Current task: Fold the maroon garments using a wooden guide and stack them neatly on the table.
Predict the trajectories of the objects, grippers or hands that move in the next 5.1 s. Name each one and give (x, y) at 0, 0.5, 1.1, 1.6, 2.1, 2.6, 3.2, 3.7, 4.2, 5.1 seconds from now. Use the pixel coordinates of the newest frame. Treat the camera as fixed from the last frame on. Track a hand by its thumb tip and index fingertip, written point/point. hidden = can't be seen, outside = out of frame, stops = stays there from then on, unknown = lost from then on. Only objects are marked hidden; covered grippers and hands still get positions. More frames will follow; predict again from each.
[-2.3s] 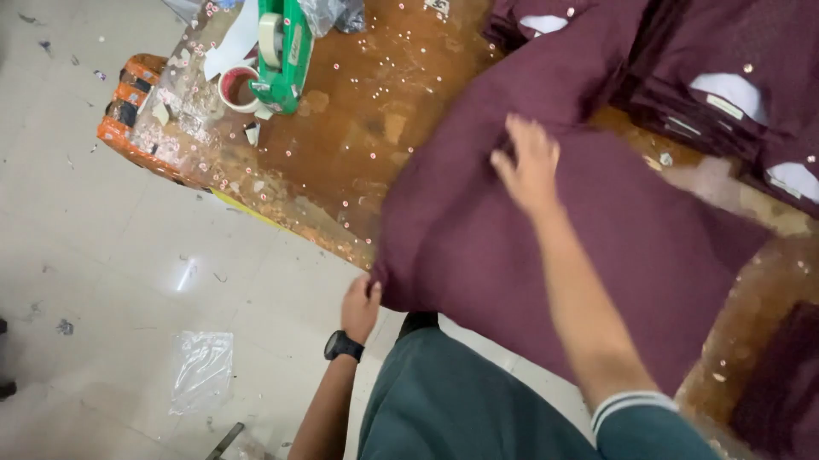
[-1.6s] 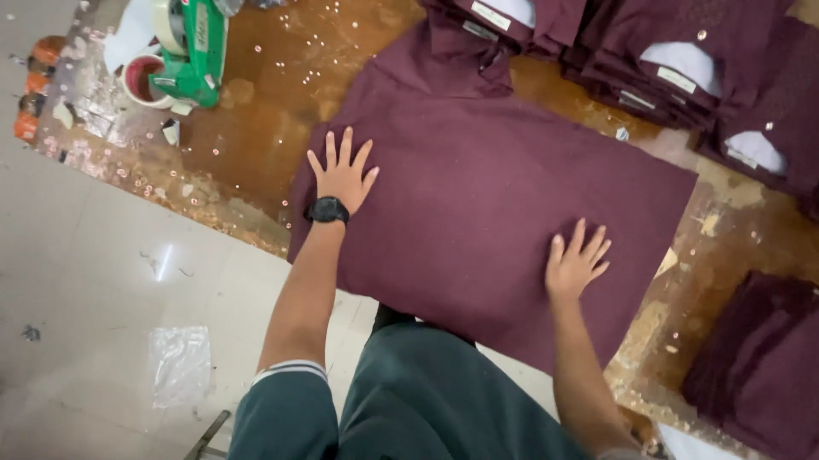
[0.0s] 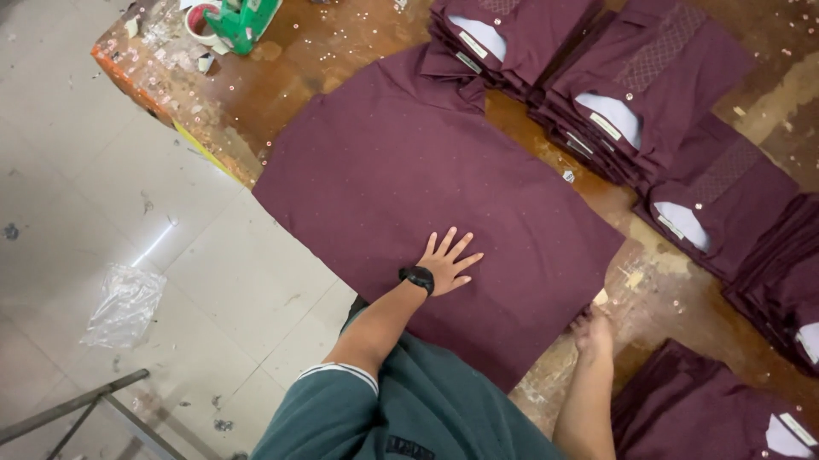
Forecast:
maroon shirt: (435, 211) (431, 222) (389, 171) (389, 171) (414, 196) (436, 217) (403, 222) (404, 211) (428, 186) (474, 167)
wooden folding board: (600, 298) (693, 363) (469, 244) (352, 164) (348, 163) (355, 149) stops
left hand: (468, 279)/(480, 256) (466, 282)/(477, 260) (344, 183)/(374, 197) (274, 130)/(277, 111) (279, 124)/(280, 108) (240, 147)/(238, 137) (245, 255)/(251, 244) (286, 142)/(292, 122) (344, 203)/(360, 183) (386, 127)/(381, 123)
right hand: (591, 305)/(590, 304) (753, 421)/(785, 407) (538, 259)/(544, 259) (387, 170)/(416, 167) (414, 284)/(433, 278) (455, 376)/(456, 388) (416, 373)/(420, 359) (522, 379)/(525, 374) (398, 276)/(419, 264) (566, 283)/(588, 284)

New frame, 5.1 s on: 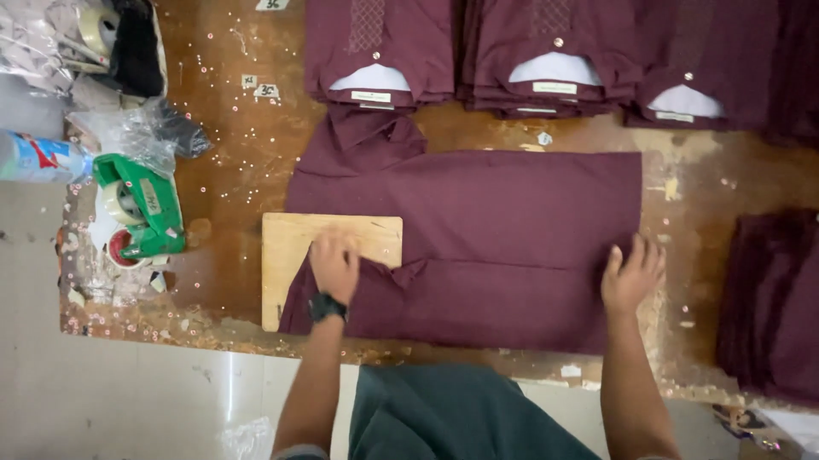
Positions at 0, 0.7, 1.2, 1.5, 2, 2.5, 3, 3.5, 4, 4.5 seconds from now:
maroon shirt: (467, 243) (450, 251) (438, 304) (429, 320) (407, 336) (438, 323) (489, 322) (484, 321) (455, 303) (434, 338)
left hand: (354, 239)/(347, 238) (304, 211)/(300, 217) (309, 292)/(305, 283) (307, 280)/(306, 276) (314, 303)/(299, 284) (423, 330)/(421, 308) (528, 323)/(532, 303) (594, 330)/(596, 307) (615, 352)/(624, 327) (511, 337)/(503, 332)
right hand: (614, 247)/(636, 235) (613, 223)/(617, 214) (582, 297)/(591, 290) (421, 268)/(421, 250) (404, 314)/(400, 305) (490, 277)/(497, 250) (676, 285)/(691, 278) (627, 287)/(626, 266) (621, 252)/(626, 238) (527, 274)/(520, 252)

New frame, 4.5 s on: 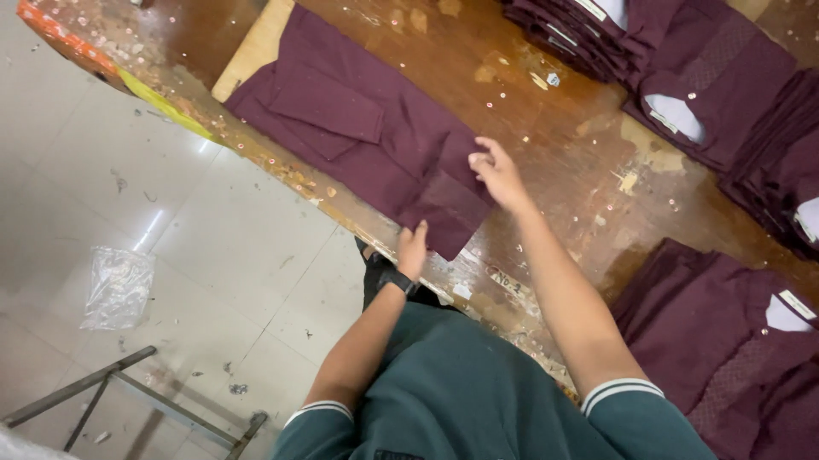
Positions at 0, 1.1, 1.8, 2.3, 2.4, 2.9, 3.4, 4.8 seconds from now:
maroon shirt: (365, 134) (368, 132) (374, 134) (370, 126) (374, 130) (374, 140) (334, 103) outside
wooden folding board: (256, 49) (256, 49) (256, 49) (256, 49) (256, 49) (256, 49) (256, 49) (265, 19)
left hand: (428, 218)/(422, 225) (426, 229)/(419, 207) (424, 225)/(418, 205) (423, 224)/(419, 204) (424, 229)/(422, 208) (443, 267)/(441, 224) (400, 192)/(407, 188) (194, 79)/(188, 76)
right hand: (474, 159)/(479, 143) (412, 249)/(399, 238) (393, 285)/(368, 263) (431, 227)/(421, 203) (437, 220)/(427, 196) (485, 220)/(473, 197) (418, 148)/(420, 145) outside

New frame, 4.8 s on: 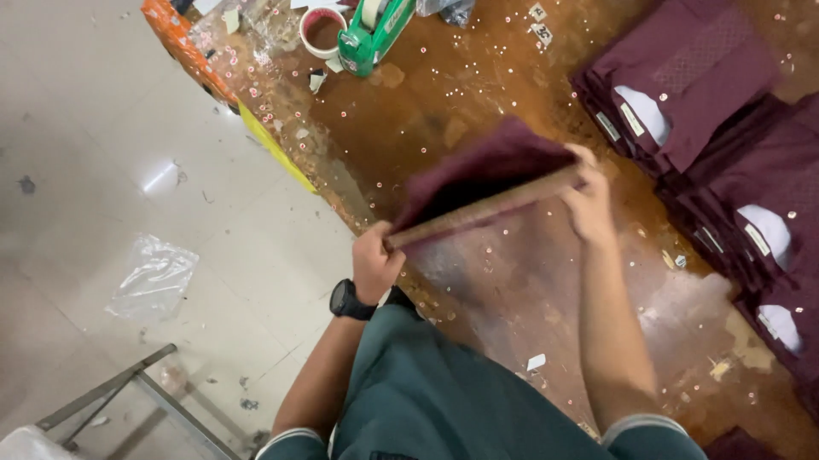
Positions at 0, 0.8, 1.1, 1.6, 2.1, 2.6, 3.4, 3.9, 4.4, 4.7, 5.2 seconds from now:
maroon shirt: (480, 176) (471, 214) (466, 213) (473, 214) (482, 209) (484, 202) (603, 289) outside (782, 194) stops
wooden folding board: (484, 208) (486, 307) (483, 303) (492, 302) (538, 365) (641, 320) stops
left hand: (397, 241)/(394, 238) (431, 283)/(421, 271) (425, 276)/(415, 266) (428, 271)/(423, 269) (425, 249)/(417, 250) (420, 208)/(413, 206) (617, 255)/(617, 247) (818, 173)/(812, 162) (537, 288)/(544, 274) (491, 312)/(505, 300) (430, 352)/(438, 334)
right hand: (539, 184)/(546, 172) (542, 266)/(546, 254) (535, 263)/(542, 248) (501, 304)/(497, 304) (584, 413)/(575, 411) (551, 264)/(570, 261) (657, 320)/(665, 305) outside (540, 330)/(553, 321) (505, 310)/(516, 290) (455, 346)/(471, 321)

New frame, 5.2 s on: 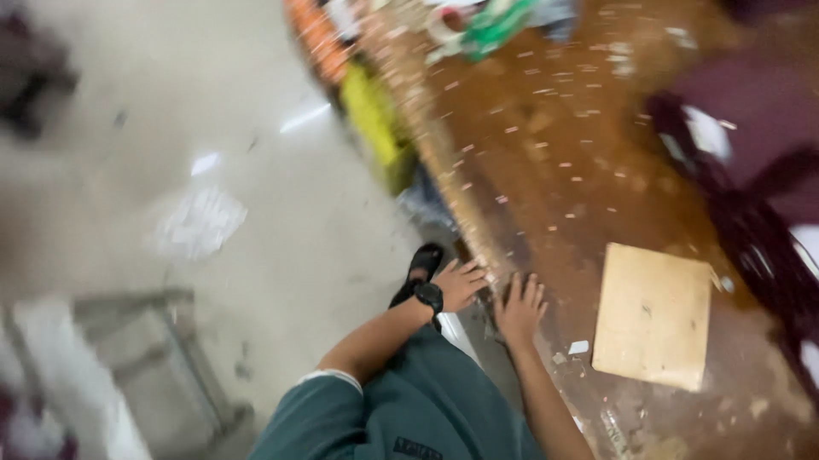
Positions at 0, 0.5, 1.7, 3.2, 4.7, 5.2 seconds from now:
maroon shirt: hidden outside outside outside outside (719, 256)
left hand: (473, 298)/(483, 284) (282, 385)/(279, 370) outside outside (556, 353)/(555, 354) (478, 220)/(477, 208)
right hand: (498, 297)/(518, 276) (488, 310)/(509, 287) outside (249, 394)/(246, 388) outside (695, 159)/(728, 135)

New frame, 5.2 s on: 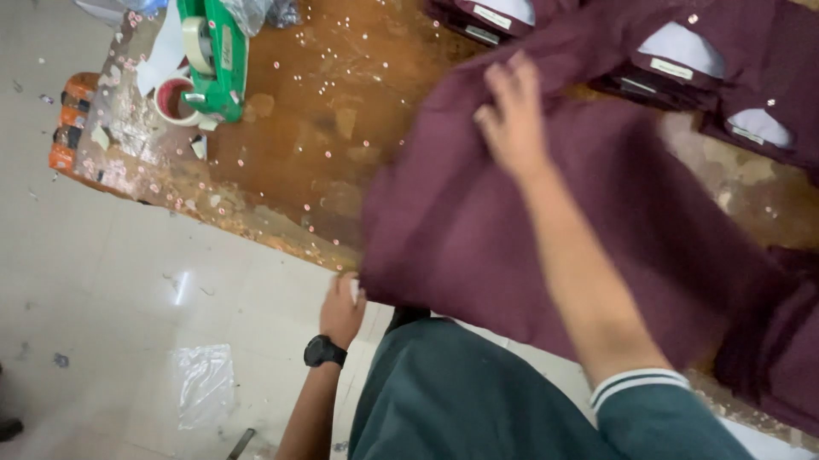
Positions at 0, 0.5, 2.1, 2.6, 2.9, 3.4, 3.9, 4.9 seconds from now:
wooden folding board: (621, 218) (621, 218) hidden (812, 224) (689, 247) (530, 275) (530, 278) (537, 281)
maroon shirt: (563, 224) (499, 196) (532, 228) (547, 223) (534, 228) (521, 184) (506, 182) (517, 198)
left hand: (364, 292)/(355, 279) (412, 184)/(408, 159) (556, 255)/(555, 228) (553, 253)/(557, 227) (512, 233)/(521, 214) (352, 158)/(349, 145) (369, 149)/(355, 125) (416, 218)/(413, 188)
right hand: (486, 115)/(493, 78) (566, 236)/(580, 216) (655, 231)/(666, 230) outside unknown

